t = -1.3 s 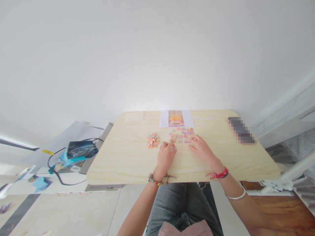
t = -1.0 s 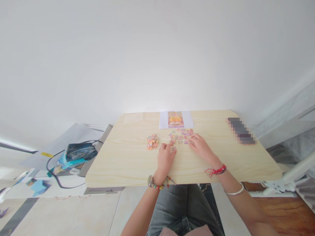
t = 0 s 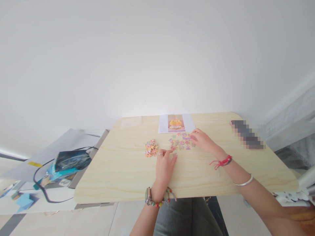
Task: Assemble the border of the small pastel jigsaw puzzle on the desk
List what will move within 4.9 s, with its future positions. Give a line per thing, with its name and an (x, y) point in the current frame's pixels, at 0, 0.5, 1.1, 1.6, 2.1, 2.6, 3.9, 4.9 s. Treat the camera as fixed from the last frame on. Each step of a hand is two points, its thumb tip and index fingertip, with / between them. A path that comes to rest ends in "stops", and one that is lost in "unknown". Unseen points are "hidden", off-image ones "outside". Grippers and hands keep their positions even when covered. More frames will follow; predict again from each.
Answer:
left hand: (174, 156)/(173, 151) (174, 157)/(173, 153) (174, 156)/(174, 155) (173, 154)/(174, 148) (173, 154)/(174, 147) (174, 152)/(175, 145) (170, 151)/(174, 149) (170, 150)/(172, 147)
right hand: (191, 138)/(189, 139) (179, 135)/(178, 135) (184, 141)/(182, 142) (191, 142)/(187, 138) (188, 144)/(185, 144) (189, 140)/(189, 142) (176, 148)/(176, 150) (195, 139)/(192, 139)

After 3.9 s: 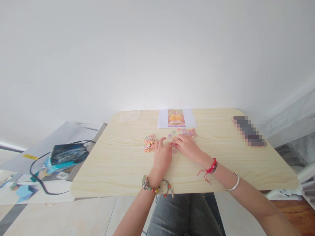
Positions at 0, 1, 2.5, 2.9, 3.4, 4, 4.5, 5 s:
left hand: (169, 147)/(173, 144) (169, 146)/(172, 143) (175, 143)/(176, 137) (182, 140)/(179, 134) (185, 138)/(180, 132) (180, 136)/(178, 129) (177, 159)/(178, 150) (189, 152)/(189, 140)
right hand: (176, 144)/(175, 146) (195, 135)/(192, 135) (189, 134)/(181, 132) (189, 133)/(186, 134) (192, 133)/(187, 133) (203, 138)/(195, 137) (198, 145)/(188, 142) (204, 146)/(194, 142)

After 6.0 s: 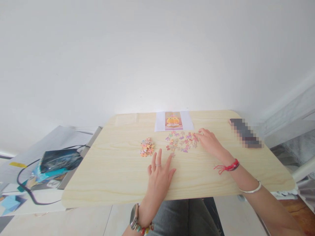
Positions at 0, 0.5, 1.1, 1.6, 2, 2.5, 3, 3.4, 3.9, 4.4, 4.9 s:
small pinkish joined jigsaw section: (173, 155) (173, 155) (173, 155) (173, 155) (173, 155) (175, 161) stops
pastel jigsaw edge piece: hidden hidden hidden hidden hidden (178, 151) (180, 160) stops
left hand: (171, 168)/(172, 155) (173, 169)/(172, 155) (174, 150)/(171, 142) (174, 153)/(170, 143) (168, 162)/(170, 155) (170, 170)/(175, 161) (169, 170)/(174, 162) (169, 170)/(174, 161) (172, 170)/(178, 161) (173, 167)/(179, 160) (164, 158)/(167, 151)
right hand: (201, 138)/(195, 138) (186, 146)/(177, 144) (186, 146)/(181, 145) (175, 142)/(175, 143) (177, 141)/(177, 142) (181, 152)/(182, 152) (181, 160)/(182, 159) (181, 160)/(182, 160) (180, 161)/(183, 162) (194, 158)/(191, 158) (201, 144)/(197, 146)

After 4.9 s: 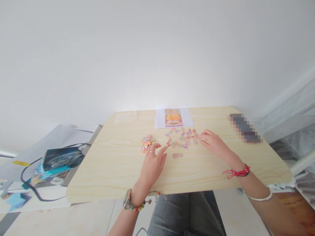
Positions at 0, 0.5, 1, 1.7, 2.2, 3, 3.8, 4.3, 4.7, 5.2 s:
left hand: (164, 154)/(167, 147) (159, 155)/(162, 150) (162, 157)/(166, 153) (164, 157)/(168, 154) (169, 160)/(173, 156) (174, 162)/(180, 155) (174, 164)/(179, 154) (164, 159)/(167, 151) stops
right hand: (201, 140)/(197, 142) (200, 143)/(196, 143) (200, 143)/(198, 146) (191, 138)/(186, 139) unknown

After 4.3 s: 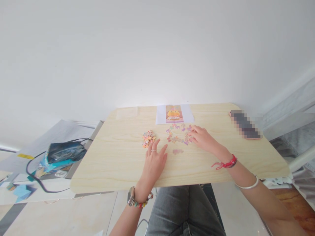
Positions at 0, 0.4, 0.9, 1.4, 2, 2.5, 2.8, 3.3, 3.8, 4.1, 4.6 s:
left hand: (164, 153)/(167, 146) (165, 152)/(168, 146) (165, 151)/(167, 145) (165, 151)/(169, 144) (163, 151)/(166, 145) (165, 144)/(167, 138) (167, 141)/(168, 135) (167, 144)/(169, 137) (168, 148)/(170, 141) stops
right hand: (191, 137)/(189, 139) (190, 134)/(188, 137) (190, 129)/(188, 131) (185, 124)/(183, 125) (195, 134)/(193, 135) (207, 135)/(204, 134) (200, 133)/(195, 132) (200, 134)/(199, 135) (201, 137)/(201, 137) (201, 137)/(201, 137) (195, 133)/(195, 133)

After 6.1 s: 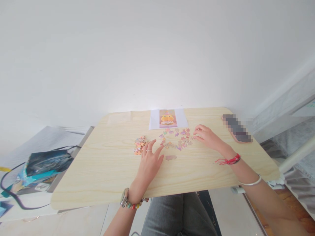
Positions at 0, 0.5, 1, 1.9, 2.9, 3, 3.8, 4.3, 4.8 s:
left hand: (161, 154)/(164, 147) (162, 152)/(165, 145) (161, 153)/(164, 146) (157, 152)/(160, 146) (159, 153)/(162, 146) (161, 153)/(164, 146) (163, 156)/(165, 150) (166, 160)/(167, 157) (166, 160)/(166, 159)
right hand: (195, 137)/(193, 138) (191, 146)/(191, 145) (194, 144)/(193, 144) (188, 133)/(188, 133) (189, 134)/(189, 135) (190, 135)/(190, 136) (188, 141)/(188, 142) (188, 141)/(187, 142) (188, 144)/(186, 144)

